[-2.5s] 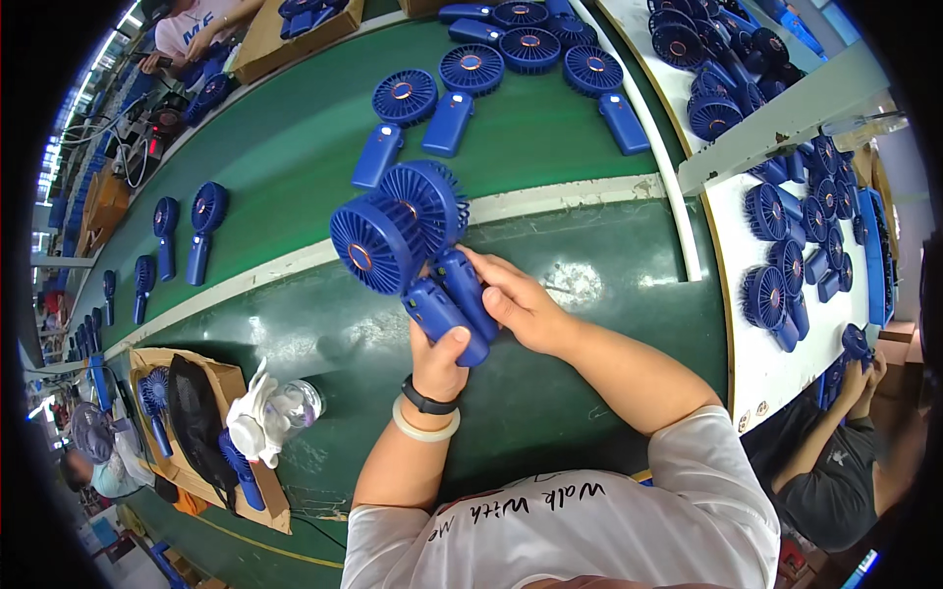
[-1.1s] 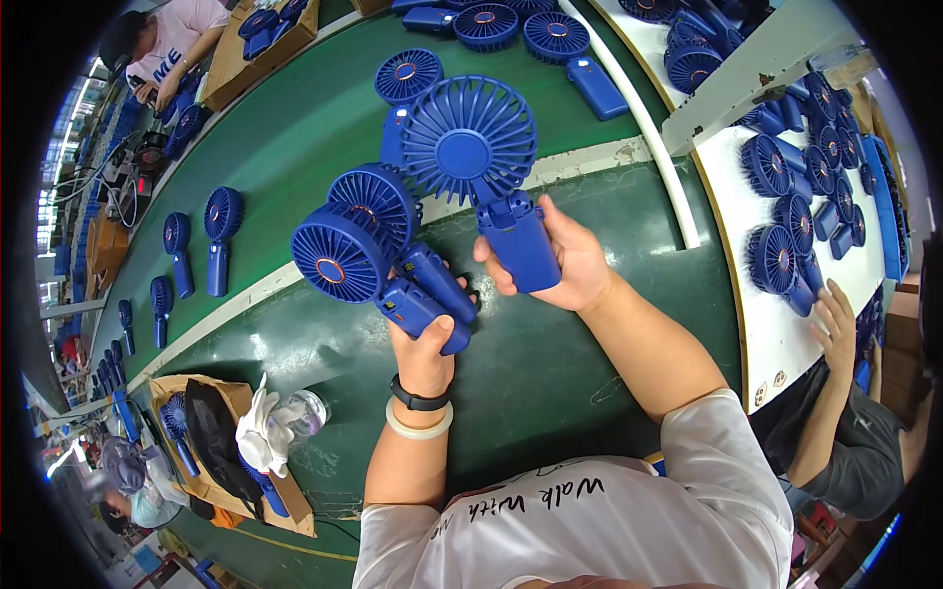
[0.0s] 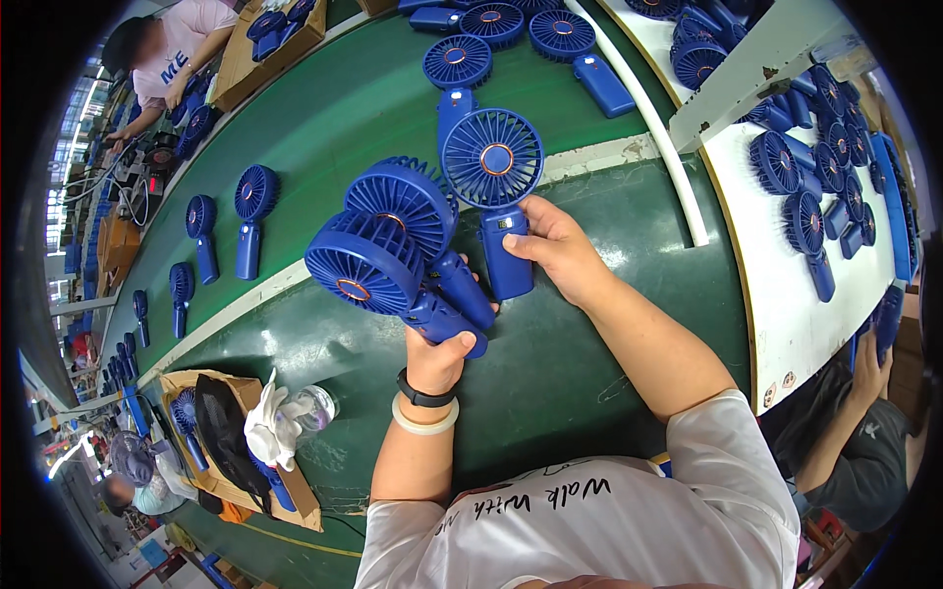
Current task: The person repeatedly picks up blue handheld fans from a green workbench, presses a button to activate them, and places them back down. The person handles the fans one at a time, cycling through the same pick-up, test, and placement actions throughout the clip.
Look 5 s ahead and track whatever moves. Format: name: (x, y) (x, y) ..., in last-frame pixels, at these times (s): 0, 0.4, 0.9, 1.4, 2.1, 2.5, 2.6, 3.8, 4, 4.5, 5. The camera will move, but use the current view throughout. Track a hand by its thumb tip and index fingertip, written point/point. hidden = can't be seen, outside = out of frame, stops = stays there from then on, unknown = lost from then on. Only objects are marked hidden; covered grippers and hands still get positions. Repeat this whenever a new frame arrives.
pair of blue handheld fans: (401, 258) (482, 250) (703, 259) (852, 231) (798, 192) stops
blue handheld fan: (497, 194) (399, 187) (654, 300) (836, 233) hidden hidden hidden hidden hidden hidden hidden
blue handheld fan: (253, 214) (253, 214) (282, 187) (333, 133) (427, 304) (430, 301) (427, 300) (412, 305) (414, 299) (420, 304) (397, 314)
blue handheld fan: (457, 80) (457, 80) (457, 80) (457, 80) (457, 80) (457, 80) (507, 91) (419, 286) (428, 272) (435, 269) (384, 319)
left hand: (476, 336)/(431, 255) (537, 347)/(492, 268) (301, 220)/(267, 209) (324, 184)/(354, 158) (477, 321)/(462, 295) (470, 322)/(462, 288) (471, 321)/(460, 285) (492, 342)/(472, 308) (496, 342)/(474, 305) (498, 352)/(473, 300) (454, 361)/(451, 288)
right hand: (503, 238)/(494, 206) (484, 348)/(463, 250) (767, 288)/(646, 271) (865, 228)/(835, 208) (696, 205)/(696, 187) (571, 188)/(563, 167) (574, 119)/(581, 80) (503, 272)/(495, 241) (506, 268)/(495, 237) (505, 267)/(495, 238) (480, 310)/(464, 280)

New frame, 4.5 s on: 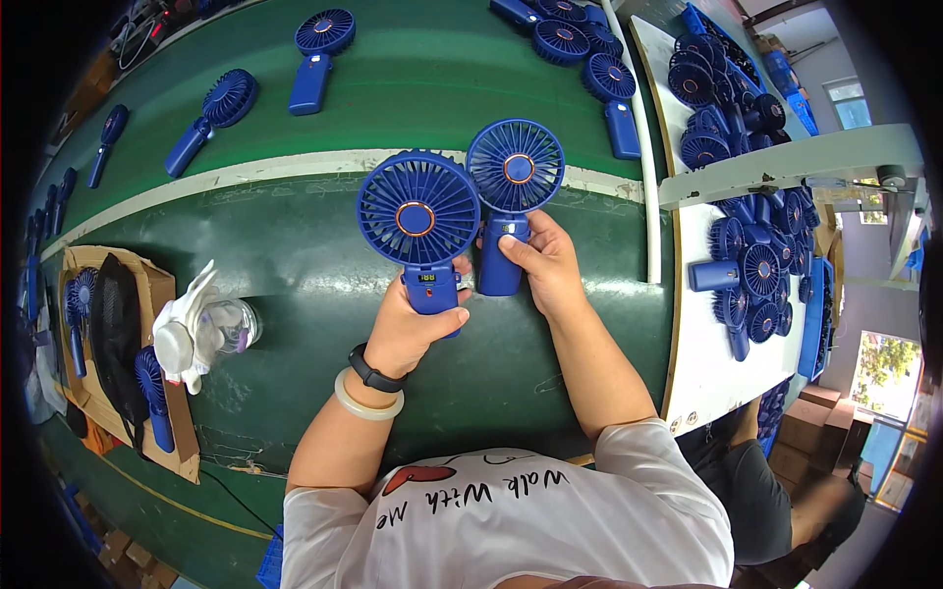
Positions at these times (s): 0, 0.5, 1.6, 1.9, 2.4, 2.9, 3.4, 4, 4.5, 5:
blue handheld fan: (423, 239) (401, 238) (401, 234) (399, 241) (407, 242) (404, 245) (391, 252) (376, 270) (388, 269) (409, 277)
blue handheld fan: (511, 197) (449, 219) (449, 212) (458, 221) (475, 222) (476, 221) (461, 217) (458, 241) (477, 244) (471, 231)
blue handheld fan: (614, 97) (614, 97) (540, 185) (549, 191) (531, 195) (529, 197) (531, 197) (482, 214) (484, 199) (467, 161)
left hand: (467, 316)/(456, 260) (433, 309)/(438, 240) (441, 303)/(427, 233) (430, 321)/(438, 242) (433, 329)/(445, 247) (448, 331)/(445, 251) (454, 331)/(444, 254) (426, 352)/(466, 271) (456, 354)/(468, 250) (473, 348)/(458, 263)
right hand: (499, 239)/(496, 211) (468, 269)/(457, 237) (582, 226)/(528, 215) (568, 219)/(531, 203) (520, 236)/(515, 209) (515, 240)/(516, 205) (513, 241)/(518, 199) (485, 309)/(481, 230) (498, 265)/(500, 251) (534, 266)/(496, 229)

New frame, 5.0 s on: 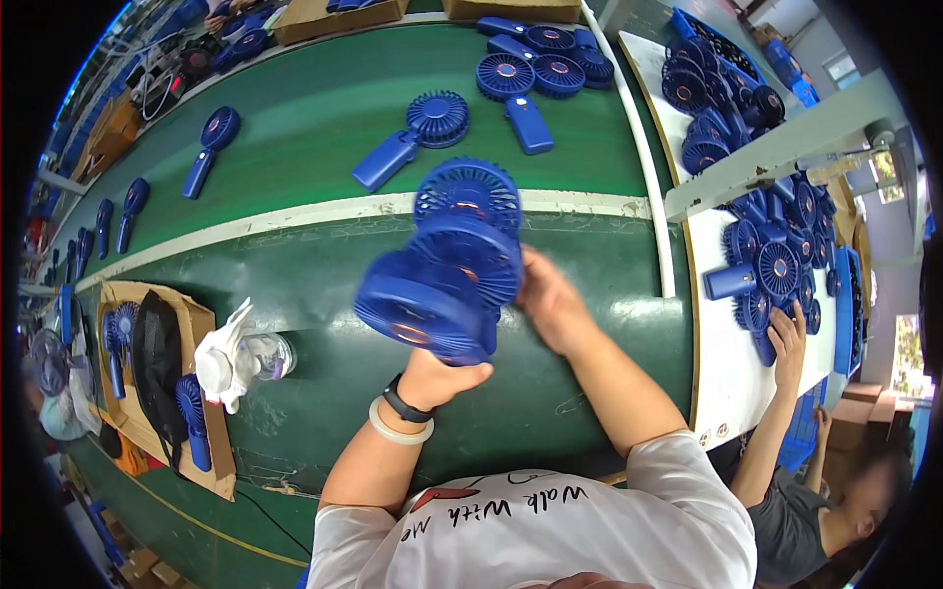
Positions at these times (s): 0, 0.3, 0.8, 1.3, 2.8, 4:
blue handheld fan: (427, 309) (562, 278) (586, 256) (568, 251) (727, 328) (766, 266)
blue handheld fan: (469, 262) (523, 238) (528, 253) (520, 245) (709, 300) hidden
blue handheld fan: (469, 199) (482, 206) (478, 244) (477, 238) (681, 271) hidden
blue handheld fan: (417, 134) (417, 134) (417, 134) (417, 134) (417, 134) (441, 219)
left hand: (490, 373)/(473, 294) (533, 380)/(488, 284) (507, 354)/(472, 279) (496, 340)/(503, 305) (465, 327)/(473, 308) (465, 298)/(453, 262)
right hand: (539, 290)/(503, 260) (543, 336)/(497, 273) (609, 291)/(494, 258) (587, 274)/(510, 258) (747, 367)/(675, 295) (705, 257)/(712, 230)

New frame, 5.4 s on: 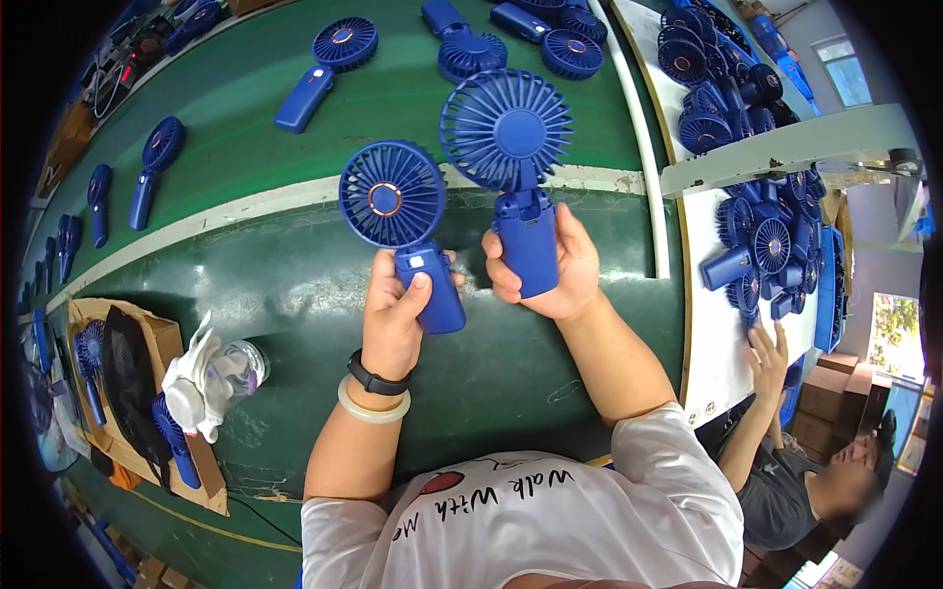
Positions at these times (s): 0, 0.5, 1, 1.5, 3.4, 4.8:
blue handheld fan: (404, 228) (404, 228) (409, 225) (389, 246) (355, 245) (363, 253)
blue handheld fan: (514, 171) (507, 167) (508, 185) (508, 195) (391, 203) (407, 203)
blue handheld fan: (330, 65) (330, 65) (330, 65) (330, 65) (498, 172) (524, 172)
left hand: (429, 270)/(424, 239) (432, 273)/(422, 237) (439, 276)/(416, 231) (465, 314)/(448, 274) (432, 304)/(400, 233) (439, 315)/(417, 245)
right hand: (569, 200)/(503, 213) (572, 195)/(507, 205) (521, 224)/(502, 198) (496, 240)/(491, 207) (572, 216)/(499, 193) (501, 218)/(493, 189)

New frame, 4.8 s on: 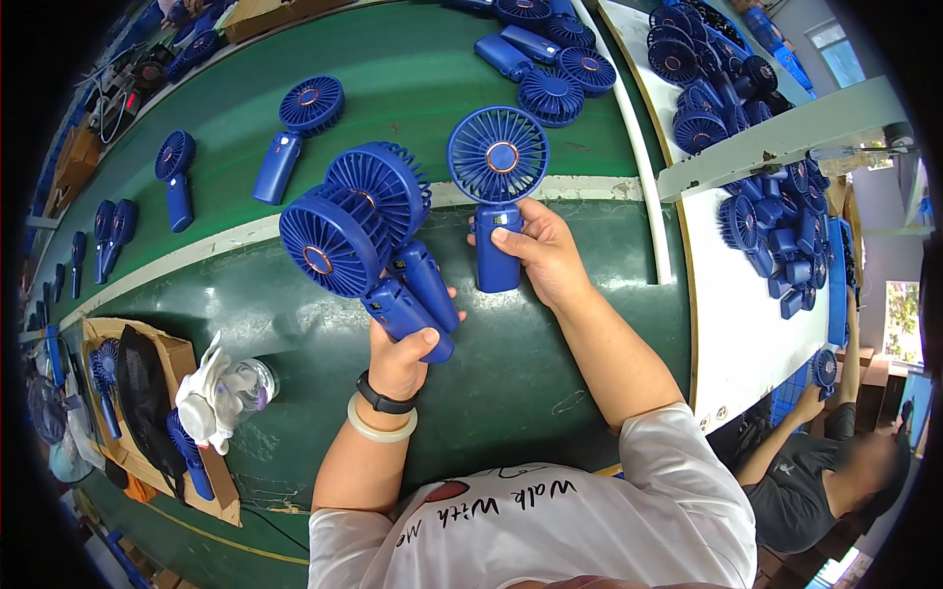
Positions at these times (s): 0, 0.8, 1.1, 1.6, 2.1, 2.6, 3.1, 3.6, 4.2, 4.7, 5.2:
blue handheld fan: (358, 274) (351, 293) (514, 252) (542, 221) (551, 224) (733, 302) (745, 290) (750, 299) (750, 299) hidden hidden
blue handheld fan: (395, 225) (401, 255) (459, 223) (488, 213) (492, 218) hidden hidden hidden hidden hidden hidden
blue handheld fan: (498, 188) (450, 213) (402, 192) (404, 230) (444, 249) hidden hidden hidden hidden hidden hidden
blue handheld fan: (301, 130) (301, 130) (301, 130) (301, 130) (301, 130) (301, 130) (301, 130) (301, 130) (477, 116) (467, 258) (444, 270)
left hand: (435, 331)/(414, 263) (433, 363)/(442, 265) (508, 364)/(428, 266) (491, 333)/(437, 255) (486, 327)/(443, 254) (490, 428)/(490, 426) (431, 448)/(434, 447) (463, 250)/(445, 192) (438, 158)/(430, 130) (442, 315)/(480, 278) (450, 338)/(470, 282)
right hand: (493, 233)/(485, 204) (499, 292)/(455, 223) (506, 330)/(446, 261) (581, 248)/(470, 233) (588, 246)/(476, 239) (713, 341)/(728, 301) (738, 268)/(762, 254) (511, 220)/(506, 212) (506, 224)/(499, 215) (510, 226)/(508, 213) (509, 221)/(505, 209)

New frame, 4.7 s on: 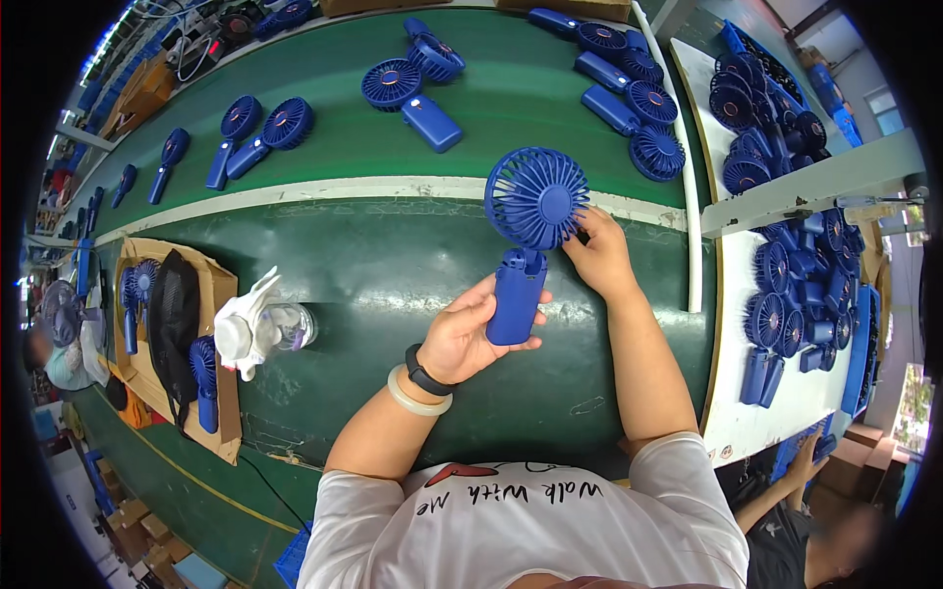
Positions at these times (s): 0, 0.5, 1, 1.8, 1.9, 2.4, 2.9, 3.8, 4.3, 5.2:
blue handheld fan: (529, 236) (497, 242) (463, 267) (424, 251) (415, 241) (396, 214) (433, 222) (430, 226) (431, 214) (405, 223)
blue handheld fan: (408, 100) (408, 100) (408, 100) (408, 100) (427, 111) (358, 128) (451, 168) (528, 190) (510, 179) (446, 197)
blue handheld fan: (642, 140) (642, 140) (642, 140) (642, 140) (642, 140) (642, 140) (642, 140) (642, 140) (642, 140) (614, 234)
left hand: (490, 294)/(529, 269) (494, 314)/(519, 271) (503, 289)/(502, 258) (490, 281)/(494, 245) (487, 279)/(489, 244) (475, 275)/(476, 247) (466, 274)/(464, 247) (487, 307)/(474, 257) (485, 317)/(475, 236) (465, 297)/(448, 232)
right hand: (562, 231)/(562, 219) (562, 226)/(560, 215) (565, 224)/(563, 215) (552, 177)/(550, 148) (532, 158)/(544, 118) (548, 181)/(529, 149) (589, 214)/(522, 211) (527, 241)/(522, 216) (514, 251)/(506, 230) (620, 279)/(640, 240)

